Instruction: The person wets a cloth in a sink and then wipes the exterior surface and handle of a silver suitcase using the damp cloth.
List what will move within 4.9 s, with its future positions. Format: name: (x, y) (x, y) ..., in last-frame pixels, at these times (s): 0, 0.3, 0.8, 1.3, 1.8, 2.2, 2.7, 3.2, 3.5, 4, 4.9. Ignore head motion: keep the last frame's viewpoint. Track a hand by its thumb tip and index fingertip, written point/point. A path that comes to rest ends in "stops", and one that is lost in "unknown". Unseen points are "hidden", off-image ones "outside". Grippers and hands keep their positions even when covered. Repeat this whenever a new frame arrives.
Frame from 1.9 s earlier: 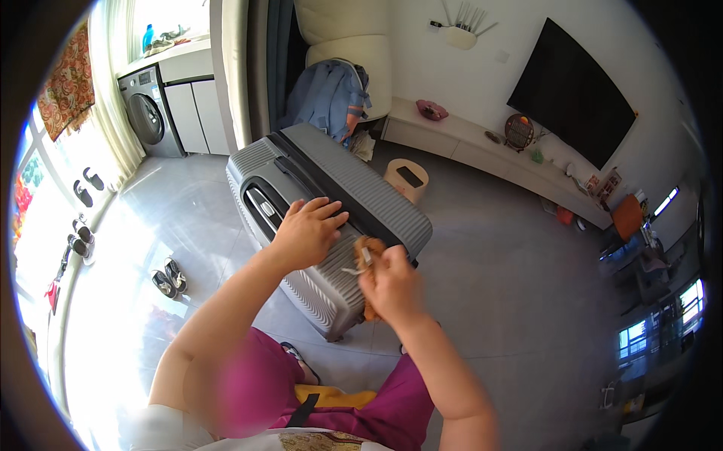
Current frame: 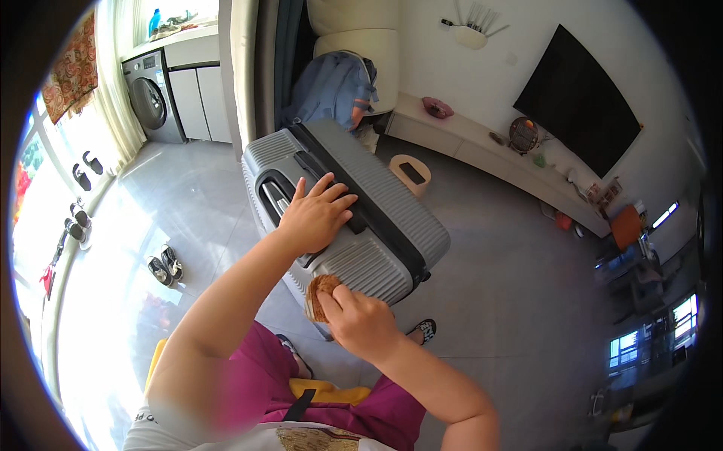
silver hard-shell suitcase: (342, 223) (348, 228) (370, 226) (358, 222) (353, 215) (363, 210) (367, 211) (371, 211) (372, 216) (375, 214) (380, 211)
orange cloth: (322, 298) (397, 306) (401, 291) (320, 307) (355, 295) (341, 285) (345, 275) (359, 273) (333, 303) (336, 298) (352, 260)
left hand: (346, 212)/(350, 195) (371, 207)/(370, 190) (385, 242)/(380, 206) (353, 293)/(350, 274) (383, 288)/(375, 274) (381, 264)/(374, 262) (391, 255)/(381, 253) (386, 262)/(377, 262) (377, 290)/(370, 288) (369, 289)/(363, 287) (399, 266)/(389, 256)
right hand: (334, 305)/(327, 285) (417, 243)/(424, 230) (405, 269)/(409, 254) (395, 263)/(410, 224) (413, 241)/(427, 220) (416, 231)/(423, 207) unknown

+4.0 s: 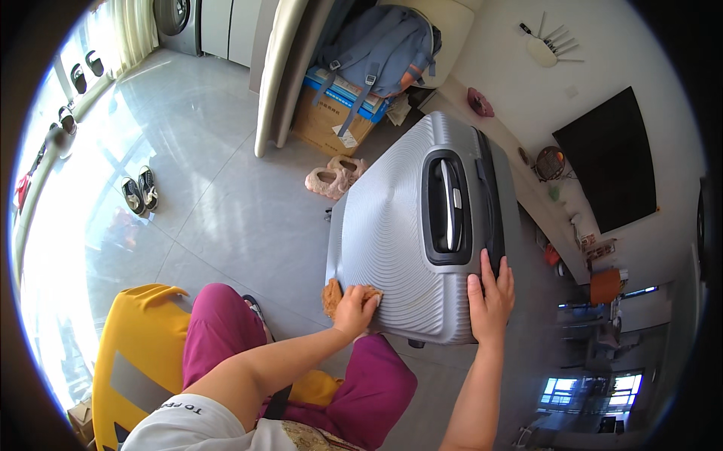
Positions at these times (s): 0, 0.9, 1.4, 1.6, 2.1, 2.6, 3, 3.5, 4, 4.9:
silver hard-shell suitcase: (429, 226) (437, 225) (444, 229) (451, 235) (468, 257) (468, 257) (461, 251) (442, 233) (442, 225) (439, 217)
orange cloth: (341, 298) (388, 274) (391, 354) (366, 313) (394, 315) (349, 326) (384, 290) (383, 267) (367, 247) (397, 174)
left hand: (383, 297)/(376, 293) (438, 297)/(434, 284) (413, 286)/(407, 276) (373, 291)/(370, 287) (375, 272)/(406, 279) (314, 289)/(356, 293) (384, 275)/(386, 256) (385, 251)/(377, 253) (371, 227)/(362, 229) (401, 171)/(392, 160)

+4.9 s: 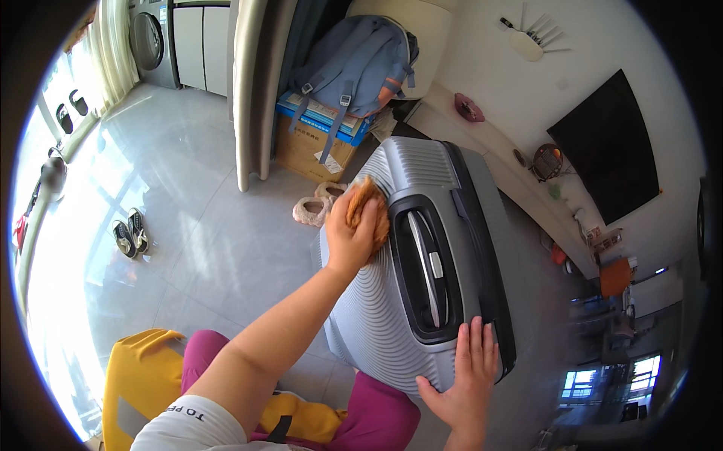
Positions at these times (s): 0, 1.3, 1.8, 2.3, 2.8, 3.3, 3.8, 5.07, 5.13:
silver hard-shell suitcase: (418, 262) (444, 291) (446, 294) (448, 293) (449, 292) (449, 292) (449, 292) (412, 281) (412, 282)
orange cloth: (369, 212) (410, 363) (401, 366) (401, 365) (404, 359) (404, 354) (406, 351) (349, 376) (353, 376)
left hand: (372, 208)/(362, 197) (419, 358)/(418, 344) (420, 343)/(409, 336) (423, 339)/(412, 339) (428, 333)/(419, 328) (431, 334)/(421, 328) (428, 335)/(420, 327) (381, 351)/(375, 346) (385, 351)/(380, 346)
right hand: (422, 378)/(465, 325) (452, 352)/(464, 312) (450, 347)/(463, 307) unknown

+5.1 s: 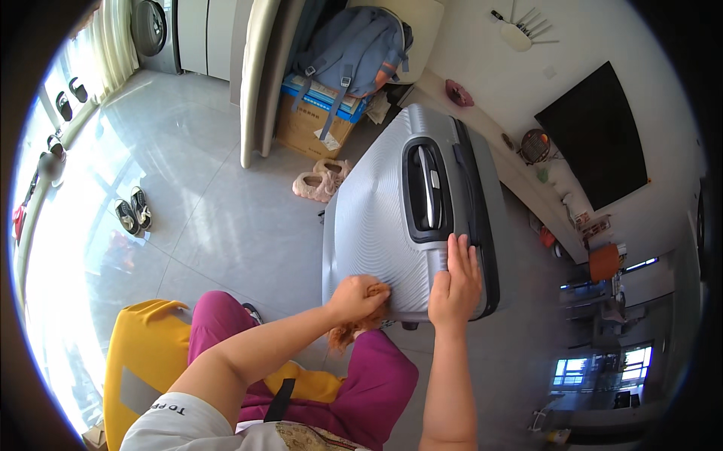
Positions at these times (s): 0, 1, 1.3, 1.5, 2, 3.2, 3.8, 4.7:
silver hard-shell suitcase: (412, 216) (413, 214) (416, 212) (412, 213) (407, 210) (406, 210) (416, 213) (477, 238)
orange cloth: (359, 318) (355, 307) (373, 268) (356, 302) (373, 280) (373, 264) (391, 292) (418, 338)
left hand: (389, 291)/(383, 288) (371, 281)/(364, 283) (405, 263)/(399, 259) (371, 280)/(366, 279) (372, 254)/(367, 256) (380, 236)/(375, 237) (401, 276)/(398, 272) (416, 322)/(436, 306)
right hand: (445, 270)/(453, 236) (445, 282)/(456, 244) (429, 288)/(458, 249) (433, 292)/(462, 253) (434, 288)/(460, 252) (437, 295)/(461, 255) (427, 273)/(448, 242) (395, 335)/(445, 303)

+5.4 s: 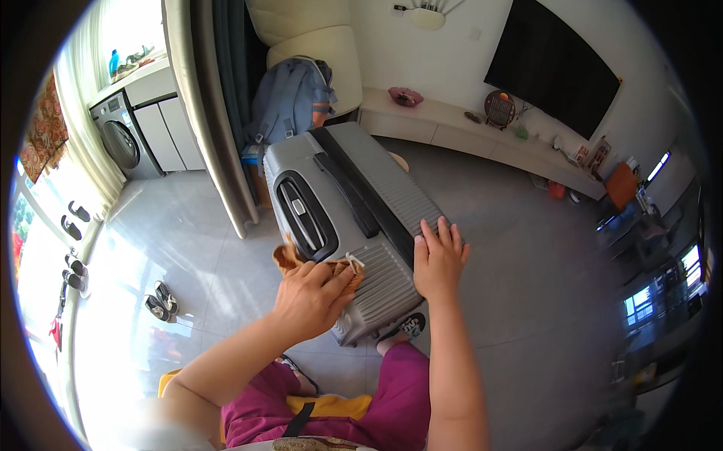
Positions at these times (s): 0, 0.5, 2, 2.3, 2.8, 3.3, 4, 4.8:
silver hard-shell suitcase: (356, 225) (359, 230) (360, 238) (360, 237) (360, 237) (364, 238) (370, 234) (371, 236)
orange cloth: (316, 268) (317, 306) (294, 305) (317, 314) (298, 323) (311, 299) (304, 297) (304, 324)
left hand: (352, 293)/(354, 271) (346, 286)/(354, 276) (305, 265)/(316, 264) (293, 282)/(325, 272) (278, 312)/(303, 289) (345, 230)/(348, 223) (342, 240)/(344, 235) (359, 254)/(368, 245)
right hand: (418, 240)/(423, 225) (402, 247)/(409, 229) (406, 256)/(412, 239) (319, 316)/(338, 278) (299, 323)/(304, 314) (406, 258)/(412, 243) (393, 262)/(399, 247) (387, 270)/(394, 253)

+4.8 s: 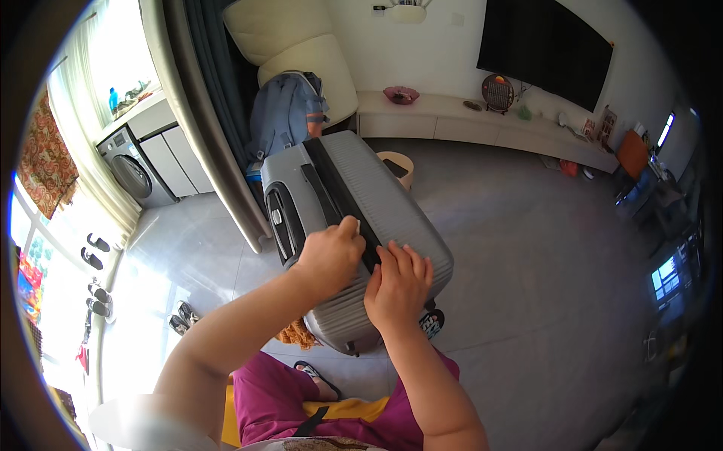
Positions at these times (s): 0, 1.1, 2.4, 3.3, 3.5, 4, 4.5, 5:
silver hard-shell suitcase: (355, 235) (354, 237) (328, 245) (344, 241) (347, 234) (353, 230) (340, 229) (343, 228)
orange cloth: (300, 325) (304, 320) (243, 277) (274, 237) (285, 247) (288, 250) (275, 241) (279, 249)
left hand: (349, 254)/(357, 244) (322, 268)/(335, 259) (186, 221)/(222, 205) (310, 196)/(305, 189) (324, 224)/(323, 218) (316, 220)/(318, 218) (294, 197)/(295, 196) (306, 217)/(309, 213)
right hand: (377, 267)/(382, 249) (387, 263)/(390, 247) (270, 315)/(276, 295) (371, 248)/(381, 231) (366, 255)/(379, 235) (364, 262)/(378, 237) (354, 266)/(369, 242) (357, 272)/(373, 246)

